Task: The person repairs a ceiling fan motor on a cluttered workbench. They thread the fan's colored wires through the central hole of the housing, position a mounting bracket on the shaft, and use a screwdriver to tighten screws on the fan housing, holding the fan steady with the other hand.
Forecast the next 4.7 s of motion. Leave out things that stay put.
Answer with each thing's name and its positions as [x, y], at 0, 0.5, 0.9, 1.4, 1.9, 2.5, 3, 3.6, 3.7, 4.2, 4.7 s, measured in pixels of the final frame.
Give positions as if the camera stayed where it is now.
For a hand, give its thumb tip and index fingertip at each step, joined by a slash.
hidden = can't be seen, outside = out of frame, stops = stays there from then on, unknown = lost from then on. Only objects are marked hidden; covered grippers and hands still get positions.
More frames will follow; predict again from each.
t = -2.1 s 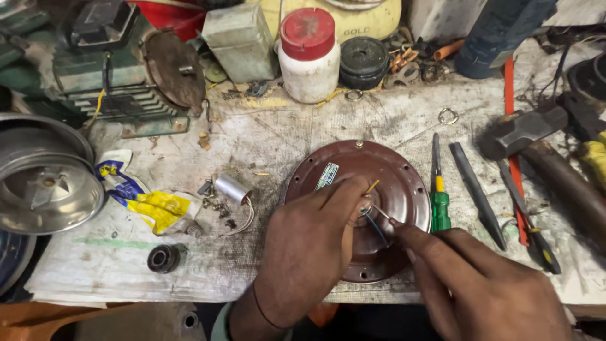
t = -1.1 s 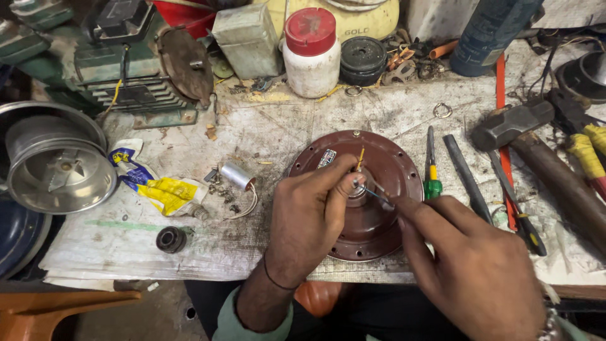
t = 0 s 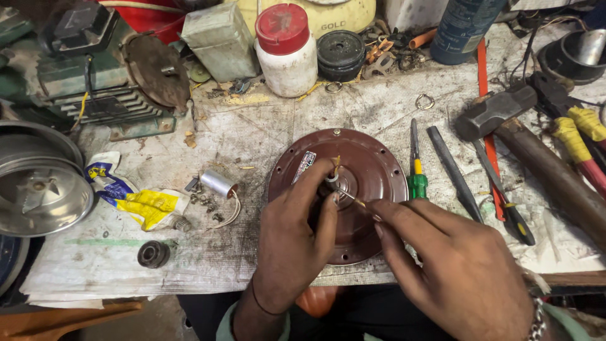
maroon ceiling fan motor with colored wires: [339, 196] [340, 196] [335, 197] [327, 200] [330, 204] [329, 202] stops
small amber-handled screwdriver: [364, 205] [367, 208] [337, 193] [339, 200] [343, 205] [358, 205] [343, 200] [358, 200] [356, 198] [341, 190] [364, 189]
left hand: [334, 198]/[328, 158] [328, 182]/[331, 159] [317, 173]/[316, 159] [314, 180]/[318, 164] [314, 186]/[320, 168] [318, 182]/[326, 164] [326, 184]/[321, 162] [331, 181]/[335, 161] [331, 181]/[334, 161] [330, 176]/[327, 161] [333, 179]/[330, 133]
right hand: [387, 239]/[377, 203] [365, 221]/[366, 201] [353, 218]/[349, 193] [351, 222]/[345, 195] [362, 232]/[355, 205] [368, 221]/[366, 198] [361, 231]/[349, 205] [371, 221]/[368, 193] [376, 227]/[367, 196] [373, 225]/[351, 187] [373, 205]/[356, 179]

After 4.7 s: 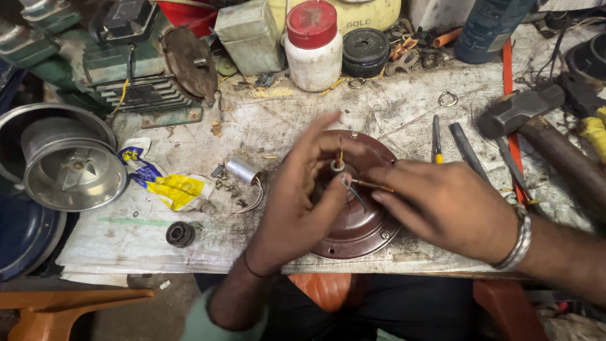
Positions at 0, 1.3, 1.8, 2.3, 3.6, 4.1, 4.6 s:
small amber-handled screwdriver: [377, 187] [354, 177] [356, 176] hidden hidden [378, 174] [384, 169]
left hand: [344, 172]/[343, 123] [284, 95]/[369, 108] [288, 98]/[373, 113] [290, 105]/[374, 124] [300, 121]/[376, 133] [305, 123]/[381, 136] [305, 121]/[385, 136]
right hand: [385, 204]/[368, 175] [392, 201]/[366, 174] [400, 195]/[372, 170] [399, 197]/[371, 172] [395, 191]/[370, 172] [387, 182]/[386, 168] [385, 182]/[391, 163]

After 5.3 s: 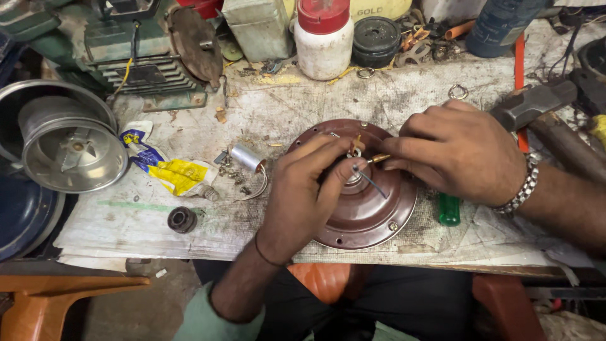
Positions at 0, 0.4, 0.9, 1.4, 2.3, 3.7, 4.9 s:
small amber-handled screwdriver: [381, 158] [379, 157] [385, 163] [378, 167] [376, 172] [376, 175] [360, 189]
left hand: [354, 163]/[353, 143] [343, 153]/[354, 142] [343, 152]/[351, 142] [342, 156]/[352, 145] [338, 166]/[351, 156] [346, 172]/[360, 146] [339, 196]/[361, 135]
right hand: [394, 173]/[391, 151] [394, 168]/[386, 147] [401, 177]/[394, 153] [391, 182]/[388, 159] [385, 176]/[387, 164] [387, 181]/[392, 168] [404, 208]/[367, 184]

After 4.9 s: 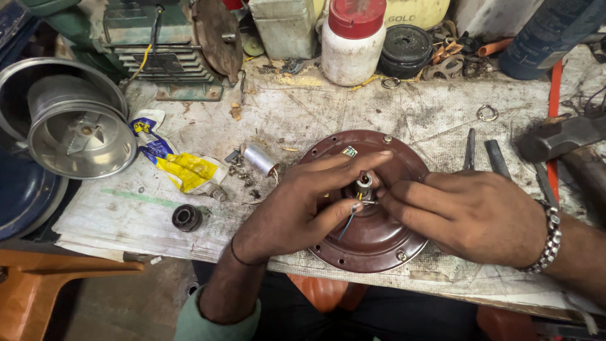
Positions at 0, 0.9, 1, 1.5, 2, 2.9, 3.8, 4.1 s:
small amber-handled screwdriver: [375, 202] [388, 223] [394, 207] [395, 184] [387, 191] [383, 195] [382, 184] [381, 181]
left hand: [354, 208]/[386, 149] [361, 191]/[380, 153] [360, 182]/[378, 154] [354, 179]/[360, 159] [356, 180]/[363, 158] [359, 181]/[366, 164] [375, 147]/[388, 112] [343, 115]/[390, 108]
right hand: [419, 226]/[383, 197] [402, 226]/[399, 207] [400, 213]/[400, 194] [412, 196]/[410, 175] [407, 212]/[401, 183] [400, 224]/[401, 188] [409, 202]/[398, 173] [393, 190]/[397, 187]

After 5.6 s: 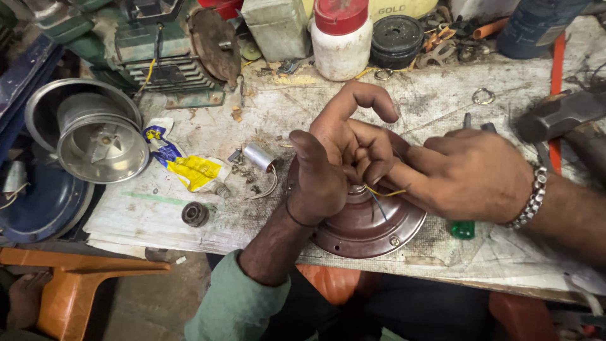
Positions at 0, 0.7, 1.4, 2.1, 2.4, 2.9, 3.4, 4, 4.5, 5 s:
small amber-handled screwdriver: hidden [374, 173] [382, 174] [408, 146] [407, 145] [422, 228] [401, 290] [400, 213] [403, 211] [421, 141]
left hand: [290, 138]/[381, 121] [361, 163]/[352, 151] [359, 162]/[356, 148] [356, 154]/[358, 140] [357, 148]/[353, 150] [360, 156]/[356, 149] [372, 215]/[359, 208] [324, 223]/[332, 205] [313, 219]/[334, 206] [345, 210]/[340, 144]
right hand: [396, 190]/[389, 162] [404, 185]/[394, 166] [399, 190]/[404, 171] [419, 166]/[432, 145] [424, 165]/[431, 145] [395, 223]/[391, 204] [398, 257]/[392, 239] [394, 199]/[353, 172] [396, 196]/[355, 172] [427, 162]/[425, 122]

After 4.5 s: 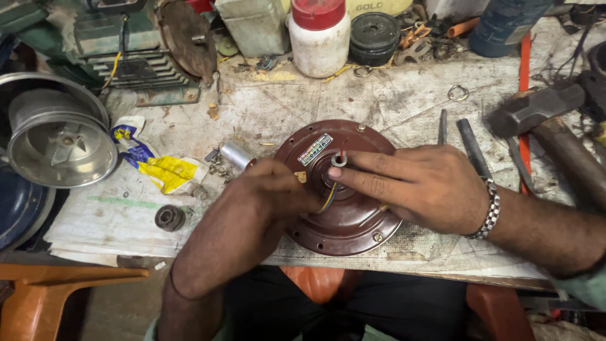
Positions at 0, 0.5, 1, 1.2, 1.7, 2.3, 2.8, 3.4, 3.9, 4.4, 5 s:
small amber-handled screwdriver: [383, 208] [399, 138] [385, 144] [379, 159] [357, 158] [355, 166] [355, 169] [357, 177] [357, 187] [356, 182] [371, 202]
left hand: [294, 219]/[315, 205] [325, 208]/[319, 142] [333, 150]/[334, 135] [324, 135]/[324, 119] [317, 128]/[320, 121] [330, 149]/[330, 132] [330, 162]/[344, 136] [328, 156]/[336, 144] [329, 162]/[335, 148] [332, 162]/[339, 146] [327, 161]/[336, 143]
right hand: [376, 194]/[335, 170] [405, 158]/[403, 119] [400, 163]/[396, 140] [397, 179]/[392, 156] [384, 186]/[372, 156] [387, 192]/[372, 167] [380, 188]/[368, 167] [355, 180]/[347, 171] [363, 201]/[354, 181] [368, 196]/[352, 168] [377, 188]/[346, 186]

